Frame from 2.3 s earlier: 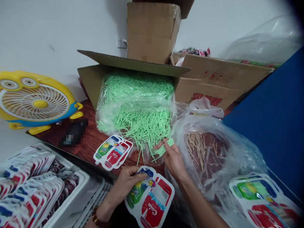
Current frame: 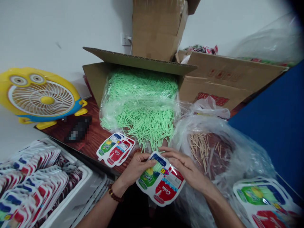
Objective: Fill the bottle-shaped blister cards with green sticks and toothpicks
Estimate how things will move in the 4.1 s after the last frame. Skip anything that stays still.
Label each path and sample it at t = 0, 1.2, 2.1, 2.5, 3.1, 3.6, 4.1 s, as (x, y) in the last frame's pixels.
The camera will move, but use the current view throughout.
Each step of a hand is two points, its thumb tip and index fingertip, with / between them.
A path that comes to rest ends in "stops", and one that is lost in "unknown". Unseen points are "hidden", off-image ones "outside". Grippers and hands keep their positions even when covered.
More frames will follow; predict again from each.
bottle-shaped green and red cola pouch: (161, 179) (160, 168) (160, 174) (160, 176) (156, 174) (154, 167) (156, 168)
bunch of green sticks: (156, 167) (154, 159) (154, 165) (155, 167) (150, 165) (149, 159) (150, 158)
left hand: (157, 162)/(159, 162) (159, 166)/(159, 163) (156, 167)/(157, 172) (157, 168)/(157, 173) (152, 166)/(154, 168) (151, 163)/(153, 163) (151, 163)/(152, 160)
right hand: (168, 161)/(160, 157) (162, 154)/(159, 156) (160, 153)/(159, 159) (160, 158)/(157, 160) (167, 129)/(167, 131) (155, 154)/(156, 155) (157, 160)/(157, 158)

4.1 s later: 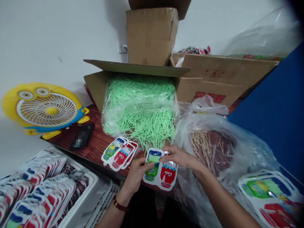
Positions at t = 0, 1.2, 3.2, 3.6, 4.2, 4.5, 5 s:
bottle-shaped green and red cola pouch: (160, 169) (169, 173) (178, 176) (179, 181) (176, 181) (181, 186) (178, 187)
bunch of green sticks: (154, 159) (162, 162) hidden hidden hidden hidden hidden
left hand: (155, 164)/(156, 161) (170, 166)/(169, 166) (182, 171)/(177, 172) (183, 175)/(177, 177) (180, 173)/(176, 176) (184, 177)/(180, 182) (182, 177)/(178, 182)
right hand: (160, 161)/(161, 159) (176, 163)/(178, 164) unknown

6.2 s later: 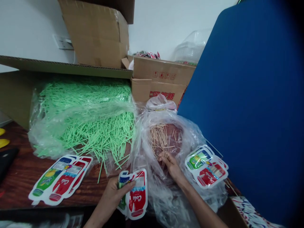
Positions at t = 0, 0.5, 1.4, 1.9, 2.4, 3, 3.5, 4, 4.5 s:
bottle-shaped green and red cola pouch: (133, 193) (141, 197) (139, 190) (138, 181) (136, 174) (131, 179) (133, 180) (172, 174) (174, 178)
bunch of tan toothpicks: (163, 156) (166, 154) (151, 163) (143, 173) (143, 167) (139, 168) (140, 170) (164, 174) (186, 177)
left hand: (136, 182)/(133, 190) (145, 184)/(145, 187) (142, 179)/(143, 173) (138, 170)/(139, 171) (136, 169)/(134, 167) (134, 172)/(133, 168) (137, 177)/(136, 176) (168, 172)/(168, 172) (175, 173)/(173, 170)
right hand: (162, 156)/(160, 156) (167, 151)/(166, 149) (149, 162)/(147, 156) (147, 169)/(142, 156) (140, 171)/(139, 163) (137, 176)/(135, 168) (141, 177)/(141, 175) (184, 174)/(183, 177) (193, 171)/(191, 175)

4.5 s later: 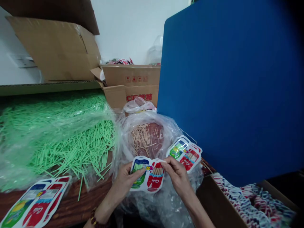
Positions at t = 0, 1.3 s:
bottle-shaped green and red cola pouch: (147, 174) (182, 156)
bunch of tan toothpicks: (158, 171) (188, 157)
left hand: (146, 169)/(147, 167) (105, 191)/(105, 181)
right hand: (164, 163)/(163, 168) (192, 154)/(193, 149)

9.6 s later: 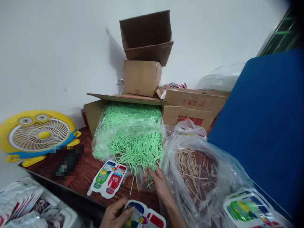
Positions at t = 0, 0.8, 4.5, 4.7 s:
bottle-shaped green and red cola pouch: (145, 218) outside outside outside
bunch of green sticks: (152, 174) (159, 198) hidden hidden
left hand: (137, 207)/(135, 215) (157, 223)/(164, 227) (151, 225)/outside (150, 216)/(154, 220)
right hand: (150, 167)/(146, 169) (156, 200)/(151, 205) unknown

